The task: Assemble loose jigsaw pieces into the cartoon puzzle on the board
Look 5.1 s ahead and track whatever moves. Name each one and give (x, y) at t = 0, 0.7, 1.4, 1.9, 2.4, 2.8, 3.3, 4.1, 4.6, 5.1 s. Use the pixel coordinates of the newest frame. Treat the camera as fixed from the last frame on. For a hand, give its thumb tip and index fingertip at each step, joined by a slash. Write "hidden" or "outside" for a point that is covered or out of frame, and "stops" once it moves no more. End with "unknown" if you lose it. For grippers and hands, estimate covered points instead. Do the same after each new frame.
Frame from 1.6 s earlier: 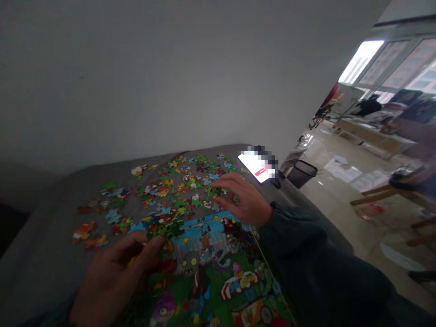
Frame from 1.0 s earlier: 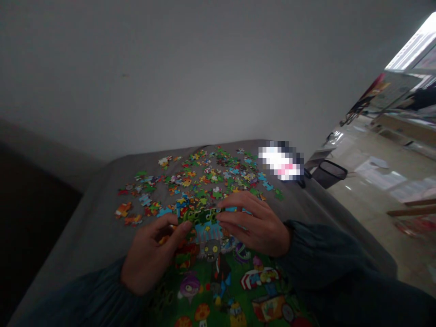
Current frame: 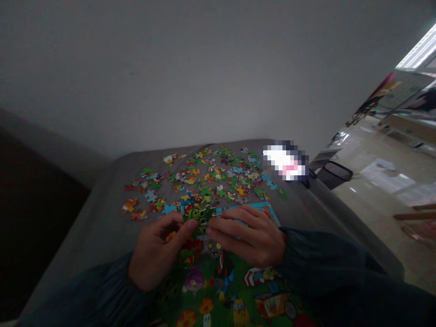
joined section of green jigsaw pieces: (198, 219) (198, 221) (201, 227) (201, 227) (201, 227) (208, 238) (208, 230) (209, 229) (212, 233) (214, 239)
single jigsaw piece: (211, 219) (211, 222) (216, 225) (218, 226) (219, 226) (215, 259) (215, 259) (240, 230) (231, 212) (224, 225)
left hand: (194, 222)/(185, 237) (193, 224)/(187, 239) (197, 230)/(191, 245) (200, 230)/(191, 247) (202, 233)/(196, 241) (204, 242)/(213, 242) (203, 234)/(203, 232) (206, 234)/(195, 250) (210, 237)/(197, 254) (215, 242)/(207, 252)
right hand: (220, 241)/(209, 233) (220, 242)/(210, 237) (215, 235)/(220, 234) (217, 233)/(219, 232) (217, 235)/(219, 233) (215, 248)/(210, 235) (234, 249)/(232, 230) (243, 232)/(246, 231) (234, 222)/(226, 201) (227, 230)/(210, 208)

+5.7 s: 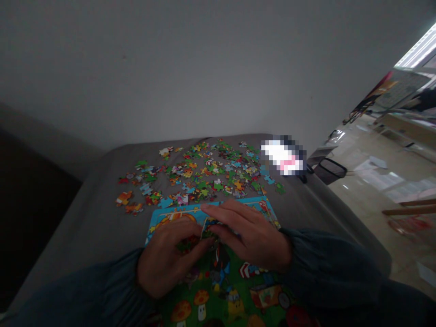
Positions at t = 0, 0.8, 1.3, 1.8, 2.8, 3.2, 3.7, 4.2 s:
left hand: (210, 236)/(203, 247) (209, 240)/(208, 243) (204, 239)/(212, 236) (208, 240)/(210, 245) (209, 231)/(205, 233) (208, 232)/(201, 230) (203, 233)/(197, 228) (204, 232)/(199, 232)
right hand: (214, 230)/(199, 212) (212, 241)/(197, 214) (212, 239)/(197, 215) (211, 240)/(202, 209) (240, 189)/(237, 181) (241, 187)/(239, 179) (241, 187)/(238, 181) (241, 175)/(237, 168)

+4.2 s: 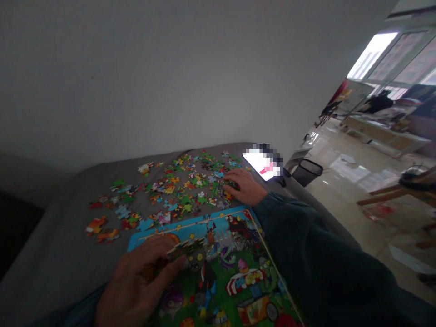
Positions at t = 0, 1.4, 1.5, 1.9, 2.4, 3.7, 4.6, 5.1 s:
right hand: (224, 186)/(220, 179) (218, 180)/(215, 166) (215, 182)/(213, 170) (220, 182)/(216, 172) (221, 179)/(214, 168) (234, 189)/(229, 182) (239, 185)/(237, 183) (233, 190)/(233, 188)

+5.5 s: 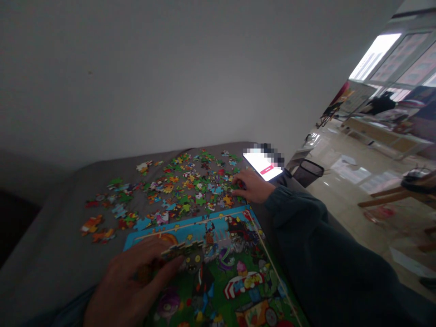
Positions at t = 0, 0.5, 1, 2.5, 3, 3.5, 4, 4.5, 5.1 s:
joined section of green jigsaw pieces: (183, 251) (193, 266) (192, 271) (193, 280) (195, 276) (194, 268) stops
left hand: (182, 257)/(179, 256) (191, 269)/(193, 280) (190, 271)/(191, 281) (191, 283)/(191, 295) (192, 279)/(195, 293) (194, 274)/(198, 275) (193, 274)/(196, 273) stops
right hand: (232, 192)/(232, 184) (201, 220)/(194, 204) (202, 213)/(200, 207) (188, 241)/(174, 229) (231, 217)/(227, 212) (240, 223)/(233, 217) (242, 220)/(235, 207) (234, 218)/(232, 206) (232, 202)/(225, 192)

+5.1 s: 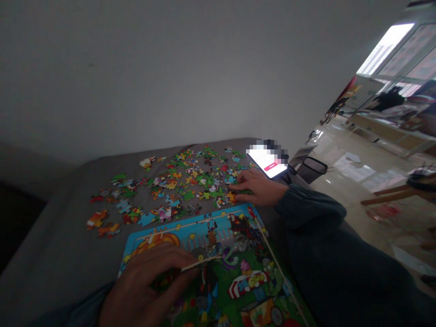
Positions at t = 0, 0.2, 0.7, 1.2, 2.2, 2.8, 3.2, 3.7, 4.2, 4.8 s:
right hand: (236, 199)/(228, 188) (226, 202)/(219, 188) (215, 218)/(204, 199) (231, 194)/(223, 183) (242, 185)/(234, 183) (211, 195)/(206, 182) (221, 196)/(212, 183) (253, 187)/(239, 190) (249, 183)/(229, 173) (250, 177)/(240, 168)

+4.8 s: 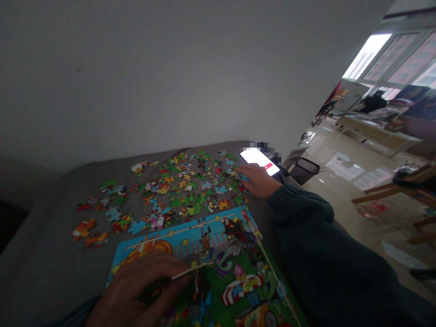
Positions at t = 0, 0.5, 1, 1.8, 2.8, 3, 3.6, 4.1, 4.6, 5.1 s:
joined section of green jigsaw pieces: (191, 270) (191, 270) (190, 271) (191, 271) (190, 271) (189, 269) (188, 268) (189, 268) (188, 268) (177, 263)
left hand: (184, 277)/(187, 273) (186, 281)/(188, 273) (183, 281)/(186, 273) (184, 282)/(186, 273) (186, 278)/(189, 284) (185, 276)/(186, 283) (182, 274)/(182, 281) (182, 276)/(181, 286) (180, 276)/(178, 289) (167, 272)/(158, 287)
right hand: (243, 180)/(234, 171) (241, 189)/(227, 185) (239, 188)/(232, 176) (239, 180)/(228, 159) (233, 182)/(224, 179) (228, 172)/(222, 174) (207, 157)/(207, 153) (217, 160)/(208, 157) (202, 163)/(195, 165) (171, 172)/(154, 160)

